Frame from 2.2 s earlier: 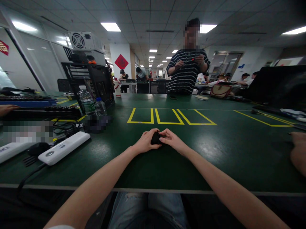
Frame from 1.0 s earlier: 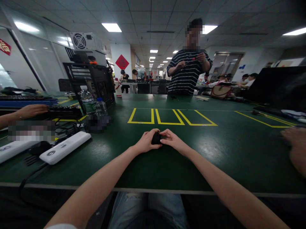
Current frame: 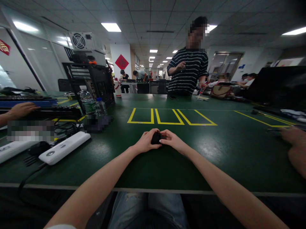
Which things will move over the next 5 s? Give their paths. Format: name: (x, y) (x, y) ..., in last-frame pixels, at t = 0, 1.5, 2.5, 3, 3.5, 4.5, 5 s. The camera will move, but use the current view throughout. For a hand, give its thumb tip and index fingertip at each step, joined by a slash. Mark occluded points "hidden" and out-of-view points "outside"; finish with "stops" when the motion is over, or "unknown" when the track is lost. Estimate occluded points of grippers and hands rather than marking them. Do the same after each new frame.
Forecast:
black computer mouse: (156, 138) (155, 137) (86, 162) (157, 134) stops
left hand: (161, 146)/(161, 132) (161, 143)/(157, 132) (92, 168)/(94, 152) (162, 142)/(161, 127) (163, 144)/(163, 130) stops
right hand: (161, 142)/(160, 135) (164, 145)/(162, 138) (89, 164)/(90, 154) (161, 137)/(160, 131) (162, 137)/(160, 132) (162, 138)/(161, 134) (162, 134)/(161, 132)

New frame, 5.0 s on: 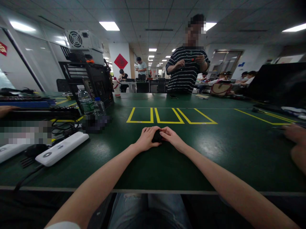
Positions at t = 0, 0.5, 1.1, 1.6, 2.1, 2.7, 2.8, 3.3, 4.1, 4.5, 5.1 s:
right hand: (161, 133)/(160, 132) (161, 137)/(160, 133) (161, 135)/(159, 133) (161, 135)/(160, 132) (161, 139)/(159, 133) (160, 139)/(159, 134) (160, 141)/(160, 133) (161, 138)/(159, 133) (161, 140)/(160, 133) (161, 137)/(159, 132) (161, 135)/(160, 132)

